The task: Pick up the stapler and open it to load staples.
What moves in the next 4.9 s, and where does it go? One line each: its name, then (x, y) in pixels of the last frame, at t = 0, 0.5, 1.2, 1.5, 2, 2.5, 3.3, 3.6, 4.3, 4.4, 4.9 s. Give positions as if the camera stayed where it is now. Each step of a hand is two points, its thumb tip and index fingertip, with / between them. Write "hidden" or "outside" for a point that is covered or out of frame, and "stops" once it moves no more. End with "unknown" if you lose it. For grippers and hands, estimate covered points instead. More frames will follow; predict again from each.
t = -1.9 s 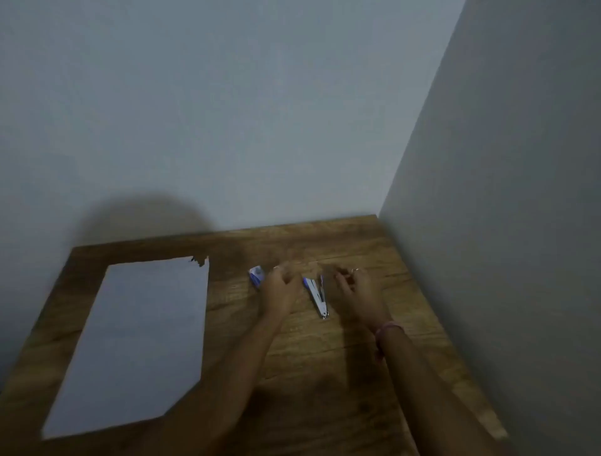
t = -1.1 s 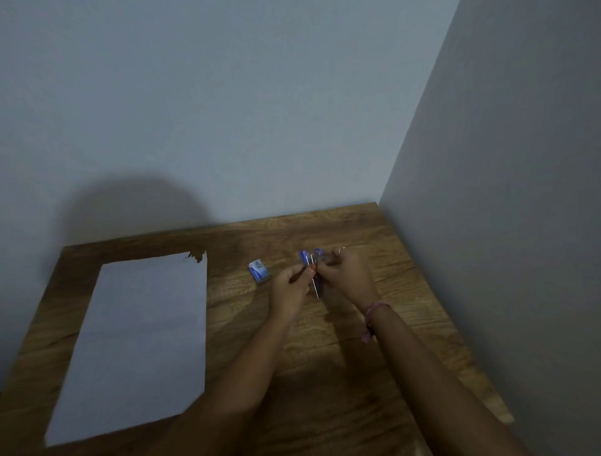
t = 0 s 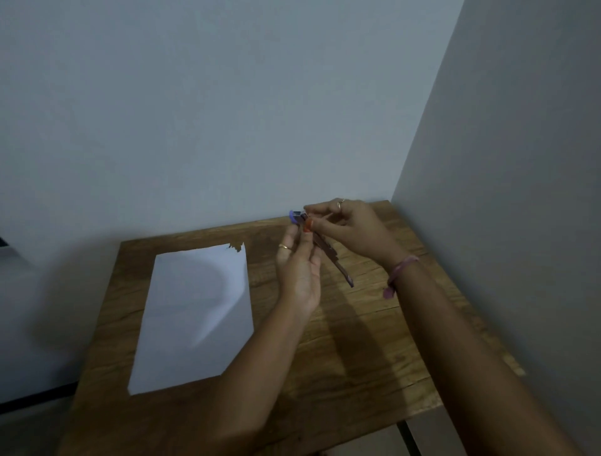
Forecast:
metal stapler with blue tips: (319, 243) (317, 250) (328, 239) (328, 259) (326, 264) (323, 274) (321, 284) stops
left hand: (309, 230)/(306, 215) (307, 226)/(308, 220) (285, 235)/(311, 244) (324, 245)/(345, 248) (324, 250)/(340, 248) (325, 258)/(339, 260) (324, 270)/(332, 273) (319, 267)/(325, 270) (319, 268)/(324, 270) (320, 269)/(324, 271) (324, 264)/(324, 271)
right hand: (310, 222)/(306, 210) (306, 230)/(310, 226) (354, 196)/(349, 197) (346, 213)/(338, 207) (341, 228)/(342, 219) (331, 236)/(331, 226) (327, 254)/(330, 260) (318, 270)/(321, 256) (322, 272)/(319, 264) (323, 273)/(319, 264) (326, 265)/(322, 261)

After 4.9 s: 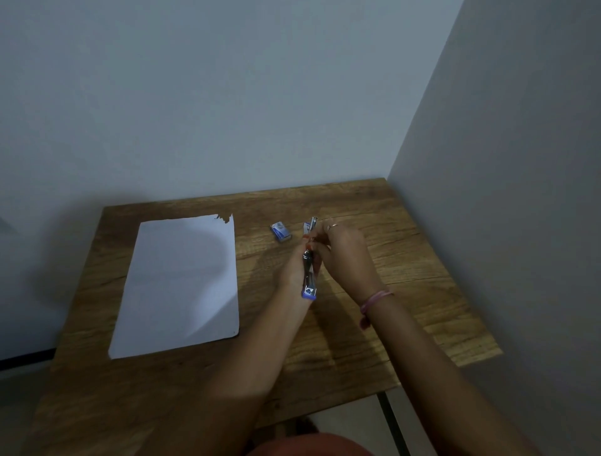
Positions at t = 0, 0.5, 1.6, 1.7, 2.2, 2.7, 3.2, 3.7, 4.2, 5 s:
metal stapler with blue tips: (308, 257) (312, 247) (308, 248) (307, 245) (300, 246) (301, 253) (301, 257) (296, 249) (298, 253) (288, 250)
left hand: (312, 238)/(313, 245) (314, 231)/(322, 232) (311, 230)/(317, 232) (309, 227)/(315, 226) (301, 231)/(308, 227) (304, 237)/(310, 233) (299, 239)/(305, 237) (293, 231)/(308, 234) (296, 234)/(310, 240) (299, 250)/(299, 240)
right hand: (314, 239)/(310, 235) (331, 230)/(328, 215) (369, 204)/(365, 158) (363, 212)/(363, 163) (338, 252)/(314, 229) (307, 237)/(303, 253) (306, 240)/(289, 251) (300, 233)/(291, 248) (303, 237)/(294, 250) (348, 251)/(351, 223)

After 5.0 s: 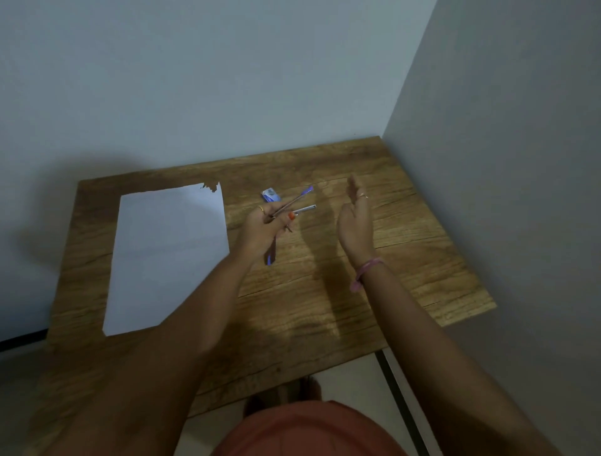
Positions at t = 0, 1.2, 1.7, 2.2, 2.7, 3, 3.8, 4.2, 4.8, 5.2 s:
metal stapler with blue tips: (280, 217) (283, 217) (289, 215) (286, 208) (290, 211) (286, 207) (289, 247) (291, 249) (286, 248) (284, 247)
left hand: (291, 216)/(291, 206) (290, 208)/(294, 201) (291, 212)/(296, 205) (287, 212)/(288, 194) (292, 218)/(292, 199) (290, 215)/(288, 196) (292, 241)/(295, 236) (295, 242)/(294, 235) (287, 240)/(287, 234) (285, 240)/(287, 232)
right hand: (343, 215)/(346, 186) (351, 207)/(374, 158) (325, 225)/(315, 173) (340, 213)/(331, 161) (347, 219)/(342, 167) (354, 215)/(350, 168) (389, 257)/(378, 245) (366, 267)/(361, 252) (332, 261)/(322, 246) (352, 255)/(342, 236)

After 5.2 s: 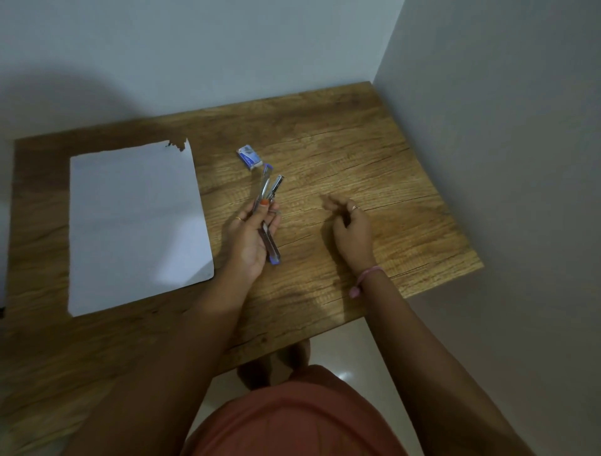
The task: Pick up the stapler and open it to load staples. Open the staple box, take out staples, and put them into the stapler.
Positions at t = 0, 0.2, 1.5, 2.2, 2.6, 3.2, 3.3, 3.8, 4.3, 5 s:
metal stapler with blue tips: (266, 212) (259, 211) (318, 166) stops
small blue staple box: (249, 157) (249, 157) (249, 157) (249, 157) (250, 156) (274, 206) (278, 214) (285, 224) (289, 235) (265, 227)
left hand: (266, 205)/(268, 196) (259, 201)/(265, 196) (251, 170)/(251, 161) (258, 179)/(240, 158) (259, 173)/(245, 144) (273, 211)/(263, 197) (276, 218)/(268, 205) (280, 236)/(277, 222) (268, 237)/(277, 216) (264, 233)/(274, 214)
right hand: (339, 218)/(329, 198) (332, 218)/(321, 205) (331, 182)/(332, 171) (334, 178)/(342, 161) (340, 187)/(363, 164) (304, 233)/(304, 224) (300, 231)/(303, 221) (283, 224)/(294, 231) (296, 235)/(298, 245) (269, 229)/(271, 227)

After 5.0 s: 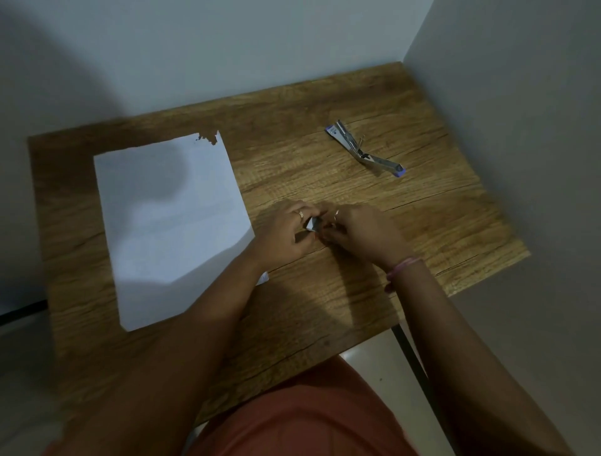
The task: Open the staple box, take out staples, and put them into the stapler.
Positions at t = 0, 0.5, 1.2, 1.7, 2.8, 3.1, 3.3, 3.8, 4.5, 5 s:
small blue staple box: (315, 225) (333, 239) (338, 235) (338, 235) (337, 237) (339, 236) (337, 235) (316, 223) (299, 204) (294, 198)
left hand: (313, 231)/(322, 211) (313, 230)/(322, 213) (312, 230)/(324, 204) (312, 230)/(323, 204) (311, 231)/(322, 204) (312, 231)/(323, 205) (313, 232)/(316, 190) (323, 231)/(311, 175) (312, 213)/(298, 175) (337, 171)/(320, 142)
right hand: (321, 228)/(321, 225) (318, 220)/(319, 222) (364, 208)/(369, 212) (370, 202)/(374, 207) (327, 221)/(322, 223) (350, 228)/(349, 218) (350, 256)/(344, 226) (315, 240)/(321, 208) (375, 234)/(381, 224) (374, 223)/(378, 223)

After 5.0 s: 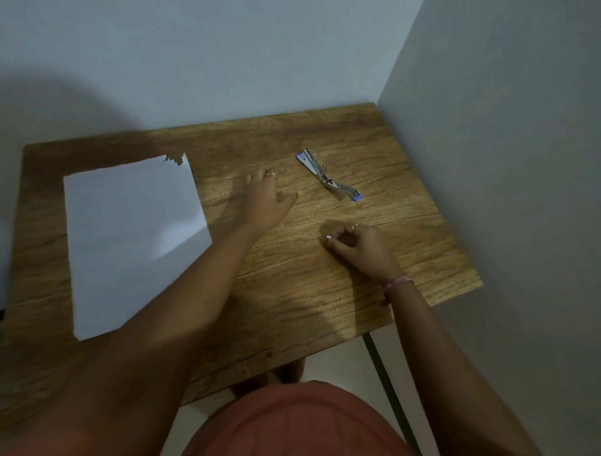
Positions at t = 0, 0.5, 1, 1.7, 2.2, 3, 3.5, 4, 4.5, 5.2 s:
metal stapler with blue tips: (326, 180) (328, 180) (326, 178) (324, 171) (316, 163) (295, 129) (289, 134) (290, 143) (276, 145) (275, 137)
small strip of staples: (329, 238) (367, 196) (364, 192) (358, 183) (366, 166) (325, 153) (315, 155) (314, 165) hidden hidden
left hand: (297, 192)/(284, 166) (325, 176)/(317, 160) (315, 173)/(310, 154) (312, 176)/(304, 155) (303, 147)/(300, 137) (280, 91)/(295, 61) (268, 94)/(285, 62) (270, 101)/(286, 68) (244, 103)/(251, 75) (239, 93)/(248, 65)
right hand: (328, 242)/(332, 243) (367, 202)/(364, 189) (361, 198)/(362, 187) (359, 189)/(357, 181) (366, 173)/(368, 165) (328, 161)/(326, 149) (320, 165)/(319, 146) (315, 170)/(317, 159) (334, 169)/(322, 153) (344, 172)/(311, 163)

